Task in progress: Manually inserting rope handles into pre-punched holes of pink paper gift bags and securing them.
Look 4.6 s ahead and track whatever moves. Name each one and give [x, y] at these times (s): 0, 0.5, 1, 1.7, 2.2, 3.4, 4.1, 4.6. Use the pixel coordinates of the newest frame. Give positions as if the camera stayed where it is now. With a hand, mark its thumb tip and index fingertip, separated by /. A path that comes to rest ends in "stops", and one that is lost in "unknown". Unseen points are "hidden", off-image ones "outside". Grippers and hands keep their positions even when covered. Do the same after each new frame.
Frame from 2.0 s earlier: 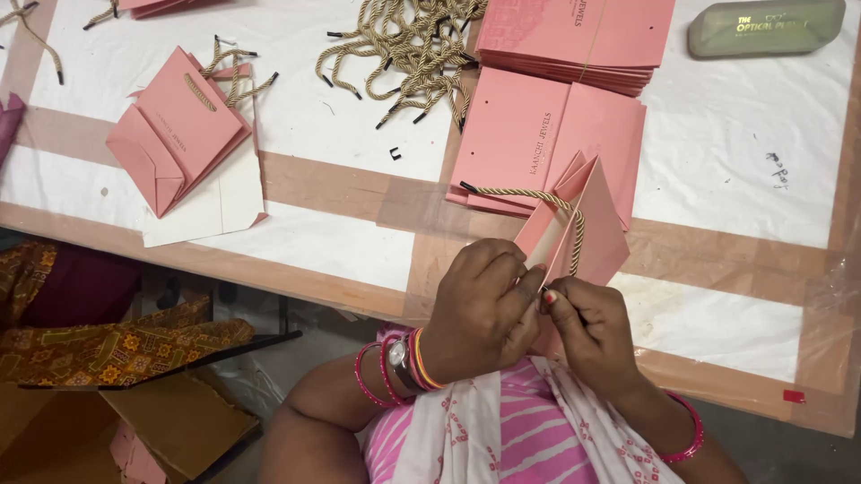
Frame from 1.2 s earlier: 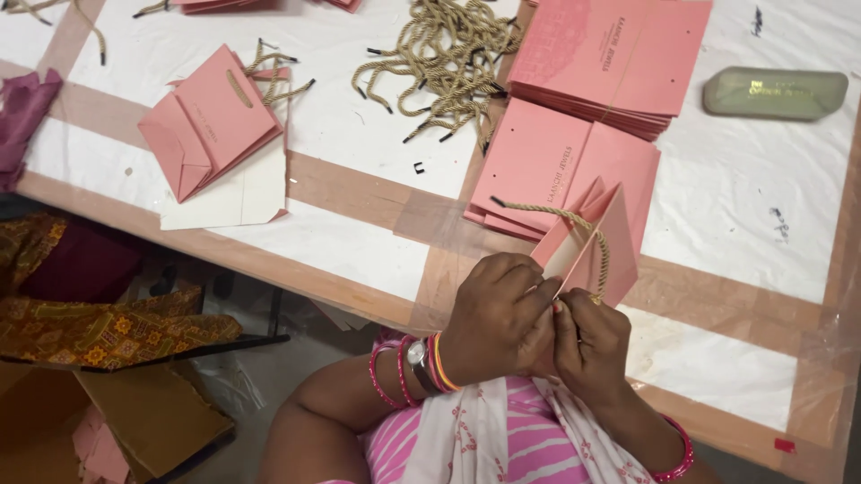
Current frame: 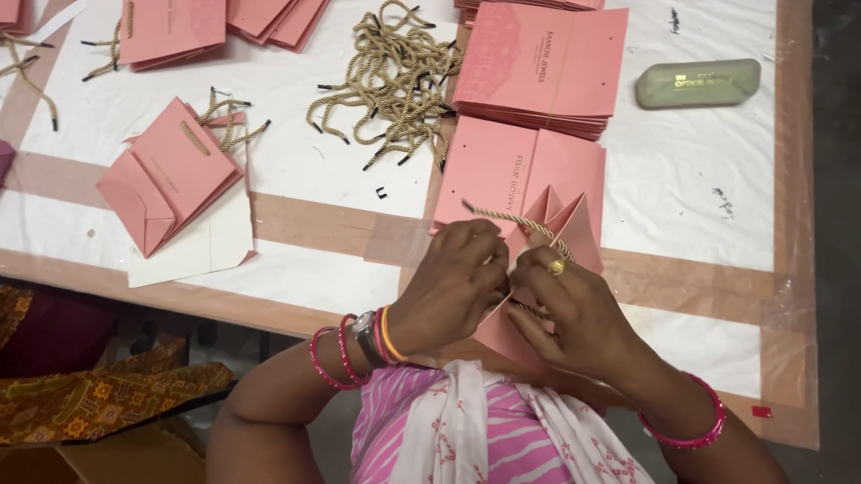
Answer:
pink paper gift bag: [545, 276] [578, 275] [590, 295] [560, 287] [546, 302] [555, 290] [563, 291] [585, 286]
gold twisted rope handle: [558, 245] [598, 271] [582, 285] [548, 254] [520, 276] [518, 209] [528, 207] [524, 214]
gold twisted rope handle: hidden hidden hidden hidden hidden hidden [372, 100] [520, 302]
left hand: [499, 297]/[500, 286] [500, 309]/[501, 295] [460, 221]/[462, 214] [527, 250]/[544, 220] [525, 234]/[527, 236] [392, 165]/[384, 151] [380, 109]/[379, 95] [503, 303]/[510, 299]
right hand: [511, 309]/[517, 284] [517, 332]/[507, 321] [556, 357]/[546, 317] [598, 294]/[624, 260] [571, 263]/[578, 242] [582, 307]/[620, 253] [595, 283]/[626, 247] [537, 328]/[520, 309]

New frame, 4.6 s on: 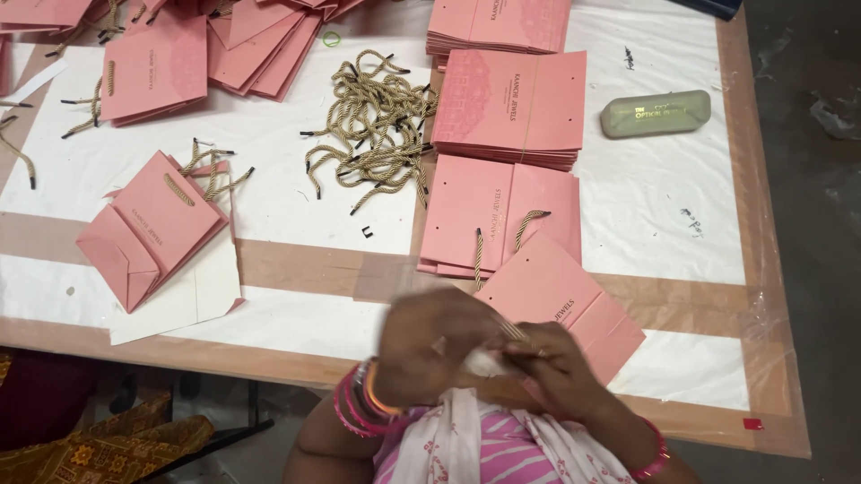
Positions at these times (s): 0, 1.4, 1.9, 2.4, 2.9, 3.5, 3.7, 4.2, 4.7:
pink paper gift bag: [562, 309] [538, 316] [532, 321] [562, 288] [569, 293] [559, 284] [556, 283] [556, 279] [531, 278]
gold twisted rope handle: [500, 245] [523, 221] [556, 245] [566, 290] [571, 301] [564, 297] [561, 298] [563, 295] [558, 263]
gold twisted rope handle: [504, 329] [627, 329] [601, 318] [574, 312] [573, 322] hidden hidden hidden [556, 338]
left hand: [487, 331]/[493, 327] [521, 275]/[516, 254] [526, 301]/[541, 271] [546, 331]/[562, 302] [545, 337]/[568, 308] [541, 339]/[560, 302] [543, 340]/[558, 299] [542, 337]/[560, 304] [537, 299]/[550, 282]
right hand: [523, 354]/[505, 337] [556, 292]/[556, 287] [558, 292]/[565, 290] [572, 322]/[575, 321] [569, 331]/[572, 324] [562, 322]/[566, 323] [557, 324]/[562, 330] [563, 314]/[552, 313] [554, 291]/[545, 288]

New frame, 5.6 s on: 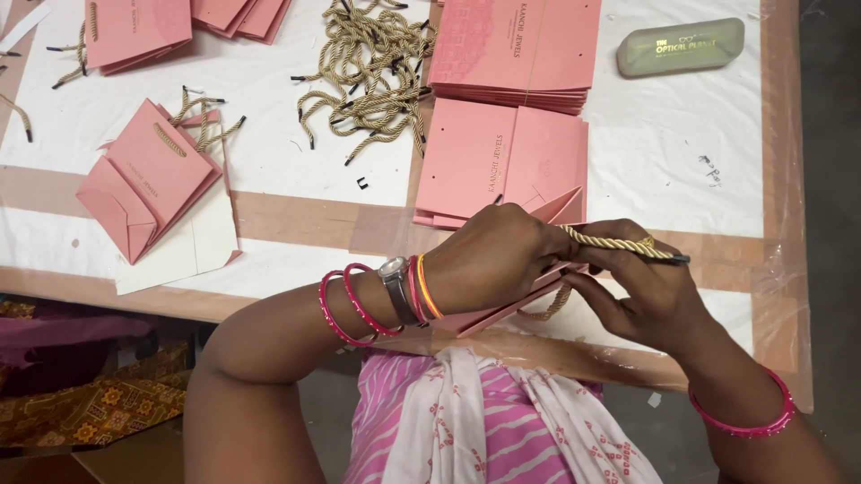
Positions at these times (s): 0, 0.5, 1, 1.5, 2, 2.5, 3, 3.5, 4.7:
pink paper gift bag: [525, 276] [529, 280] [504, 281] [515, 286] [517, 252] [509, 240] [517, 263] [510, 264] [550, 266]
gold twisted rope handle: [592, 241] [594, 239] [584, 250] [580, 237] [553, 190] [528, 149] [544, 181] [529, 175] [562, 195]
gold twisted rope handle: [552, 307] [547, 316] [552, 261] [550, 241] [542, 220] [547, 220] [551, 249] [546, 237] [566, 245]
left hand: [566, 269]/[575, 261] [551, 276]/[545, 261] [522, 195]/[531, 196] [496, 149]/[511, 127] [481, 278]/[469, 268] [463, 251]/[456, 235] [474, 270]/[465, 265] [468, 266]/[458, 264] [506, 312]/[519, 282]
right hand: [567, 277]/[579, 249] [573, 298]/[559, 260] [567, 307]/[556, 267] [573, 292]/[568, 274] [547, 268]/[570, 250] [558, 310]/[554, 292] [576, 387]/[557, 364] [594, 361]/[581, 354] [527, 319]/[533, 311]

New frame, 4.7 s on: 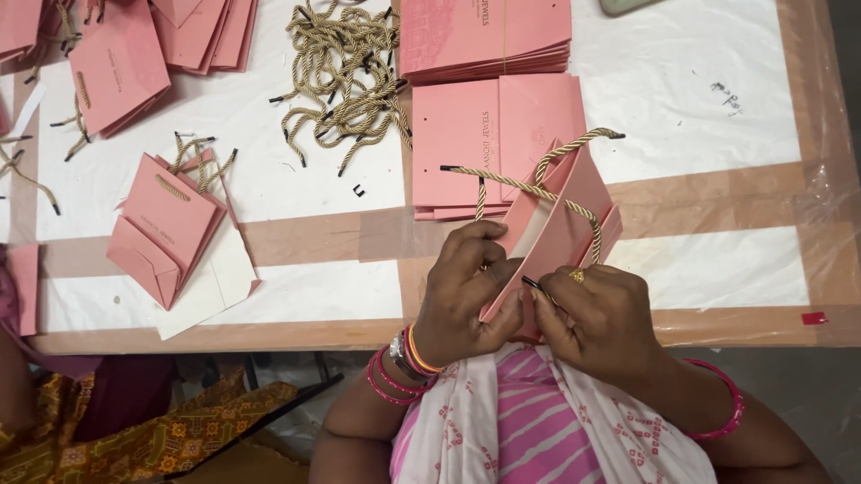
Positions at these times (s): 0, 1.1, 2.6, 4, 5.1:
pink paper gift bag: [554, 235] [552, 220] [545, 244] [579, 225] [601, 240]
gold twisted rope handle: [554, 153] [561, 149] [523, 162] [601, 162] [638, 174]
gold twisted rope handle: [572, 207] [567, 206] [564, 219] [593, 209] [616, 212]
left hand: [515, 292]/[521, 260] [526, 308]/[538, 261] [501, 311]/[520, 287] [528, 279]/[516, 274] [554, 313]/[544, 283]
right hand: [541, 295]/[545, 285] [542, 302]/[546, 301] [525, 295]/[533, 289] [546, 316]/[534, 290] [567, 320]/[559, 294]

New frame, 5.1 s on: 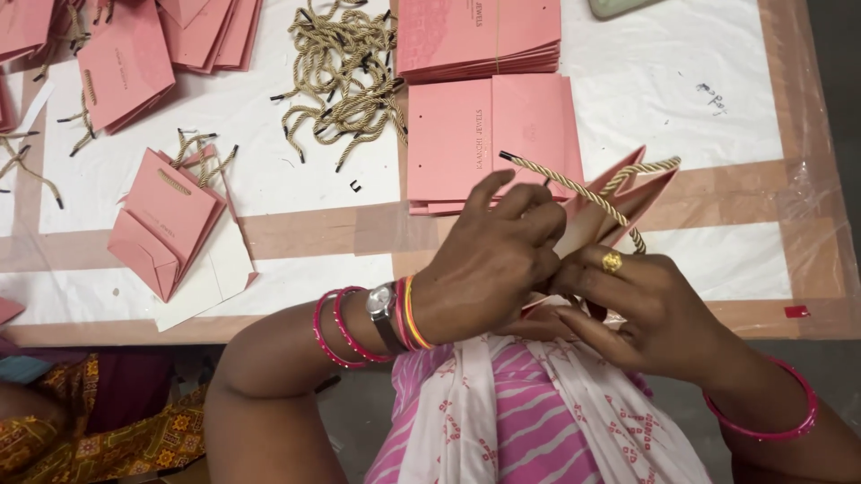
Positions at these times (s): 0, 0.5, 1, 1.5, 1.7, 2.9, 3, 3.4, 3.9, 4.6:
pink paper gift bag: [592, 235] [593, 243] [591, 238] [593, 229] [561, 226] [539, 208] [540, 212] [490, 210] [209, 47] [209, 47]
gold twisted rope handle: [626, 172] [646, 183] [650, 175] [653, 164] [609, 159] [500, 111] [495, 119] [487, 113] hidden hidden
gold twisted rope handle: [605, 208] [613, 234] [616, 234] [614, 226] [570, 234] [526, 135] [518, 141] [498, 140] hidden hidden
pink paper gift bag: [491, 138] [491, 138] [491, 138] [491, 138] [491, 138] [491, 138] [491, 138] [491, 138] [491, 138] [495, 175]
left hand: [548, 306]/[538, 277] [454, 185]/[442, 183] [507, 204]/[508, 146] [485, 205]/[479, 185] [408, 198]/[380, 158] [502, 250]/[494, 213] [505, 254]/[506, 225] [440, 224]/[442, 209] [390, 157]/[378, 125] [435, 222]/[428, 186]
right hand: [561, 315]/[553, 288] [569, 324]/[571, 298] [576, 291]/[556, 271] [570, 281]/[572, 258] [616, 235]/[641, 195] [614, 223]/[611, 206] [643, 215]/[615, 206] [611, 220]/[600, 211] [581, 231]/[581, 203] [602, 242]/[606, 204]

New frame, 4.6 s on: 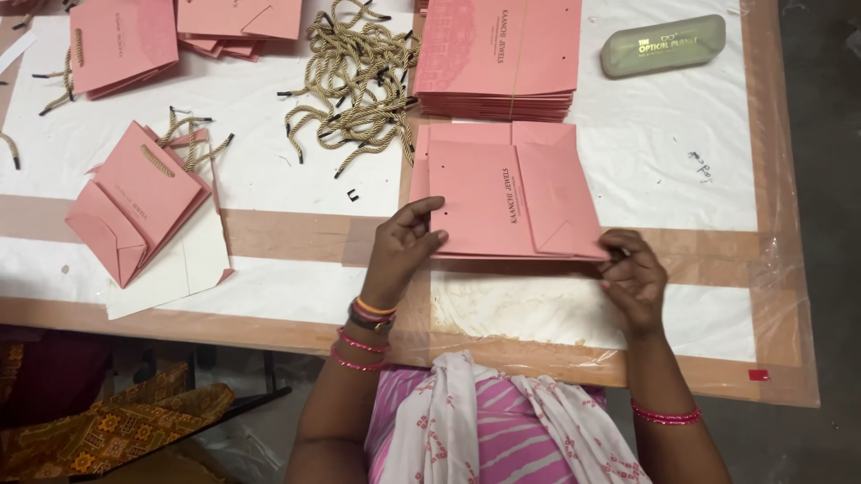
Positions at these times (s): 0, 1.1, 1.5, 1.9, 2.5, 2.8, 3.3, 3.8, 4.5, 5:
pink paper gift bag: [514, 198] [547, 249] [552, 256] [561, 264] [566, 271] [577, 268] [544, 265] [556, 279] [520, 237] [520, 237]
gold twisted rope handle: hidden hidden hidden hidden hidden hidden hidden hidden [370, 134] [570, 289]
left hand: [441, 233]/[438, 197] [454, 228]/[461, 203] [463, 243]/[466, 212] [463, 256]/[474, 220] [467, 265]/[476, 231] [474, 271]/[480, 247] [437, 236]/[453, 220] [422, 234]/[430, 217] [383, 140]/[386, 135] [572, 304]/[565, 283]
right hand: [599, 276]/[608, 241] [618, 259]/[600, 250] [646, 260]/[618, 241] [681, 283]/[618, 247] [682, 283]/[623, 232] [698, 289]/[637, 232] [590, 306]/[578, 296] [603, 309]/[610, 290] [602, 285]/[623, 256] [603, 289]/[582, 261]

